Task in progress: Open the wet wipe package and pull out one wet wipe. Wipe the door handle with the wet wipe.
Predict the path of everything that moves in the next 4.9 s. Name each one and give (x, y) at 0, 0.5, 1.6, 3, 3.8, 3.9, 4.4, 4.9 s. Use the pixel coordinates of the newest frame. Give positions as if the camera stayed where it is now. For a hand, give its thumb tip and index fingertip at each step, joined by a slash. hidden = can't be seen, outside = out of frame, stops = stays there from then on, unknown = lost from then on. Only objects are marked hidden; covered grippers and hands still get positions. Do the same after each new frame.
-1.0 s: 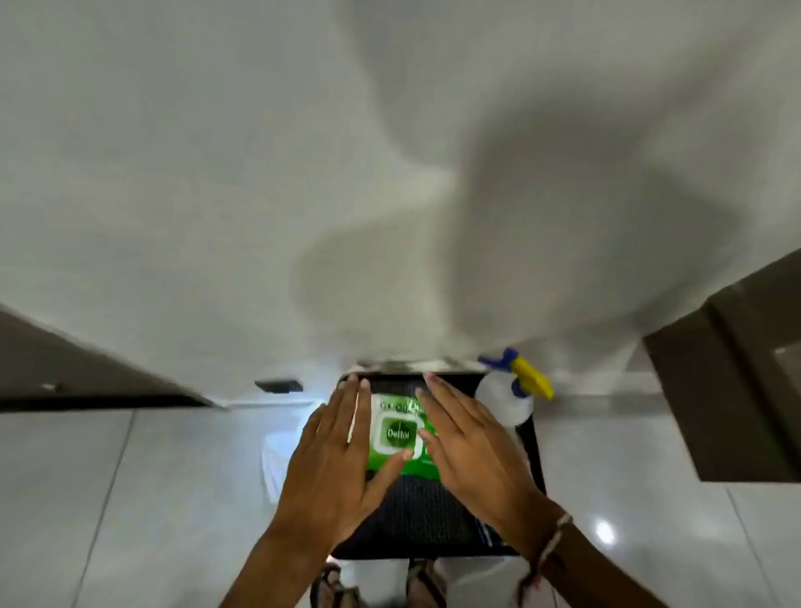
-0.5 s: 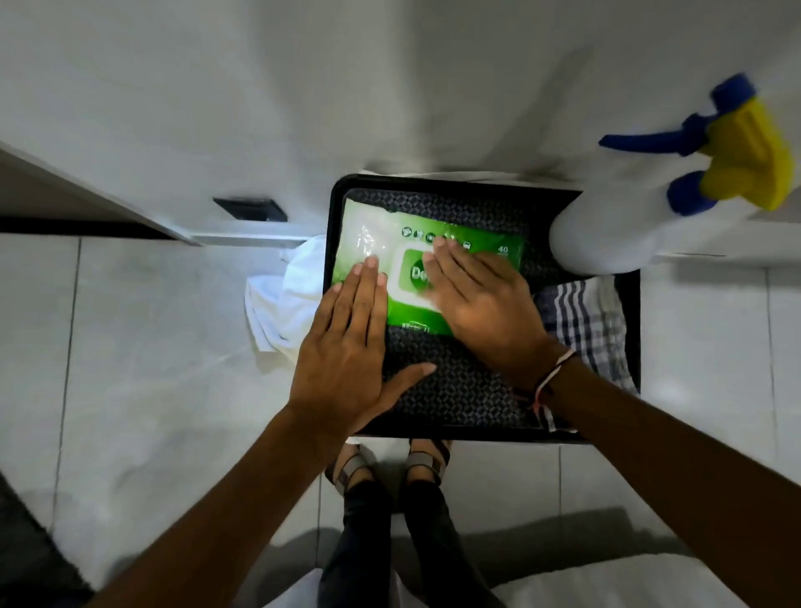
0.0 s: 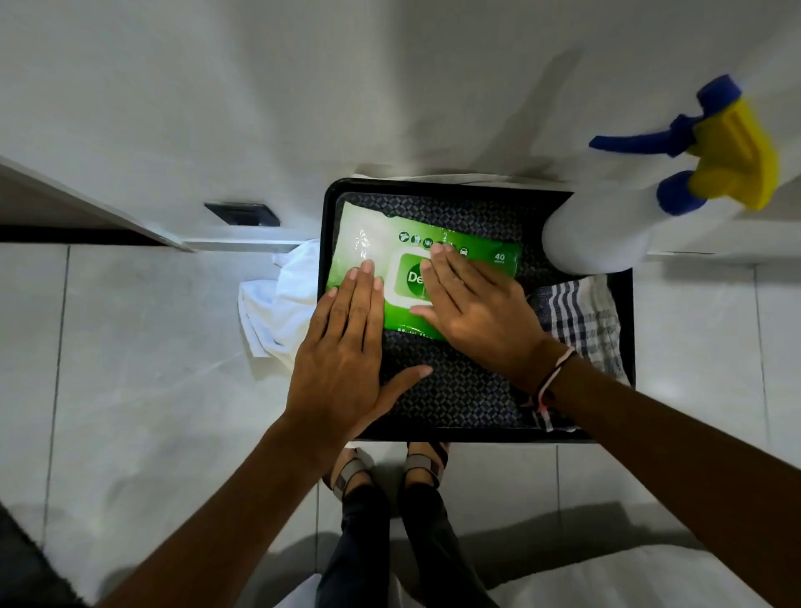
left hand: (429, 364)/(373, 283) (426, 284)/(398, 259) unknown
right hand: (414, 293)/(438, 255) (442, 223)/(467, 267) unknown

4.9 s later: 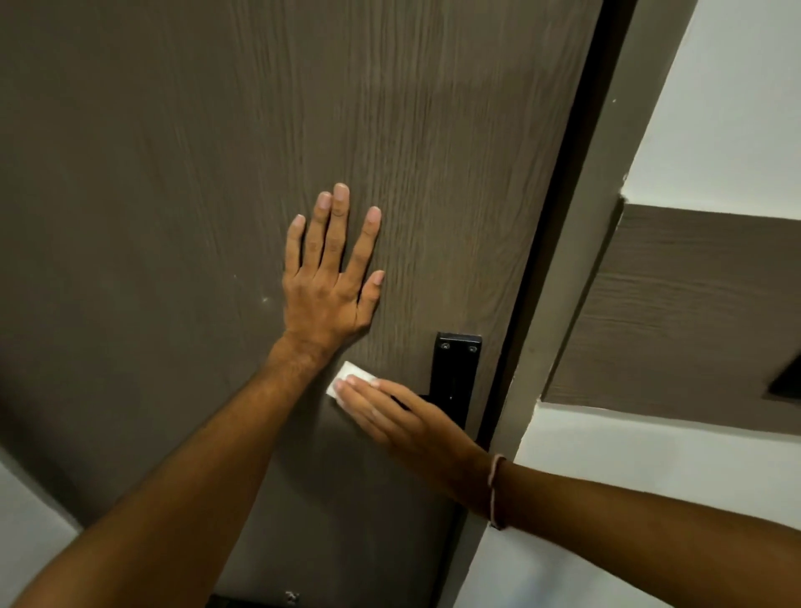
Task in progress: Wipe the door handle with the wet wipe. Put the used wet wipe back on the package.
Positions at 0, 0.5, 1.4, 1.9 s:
white folded wet wipe: (354, 385) (459, 465) outside outside
left hand: (376, 264)/(365, 207) (386, 309)/(386, 279) outside outside
right hand: (380, 408)/(343, 392) (470, 474)/(446, 442) outside outside

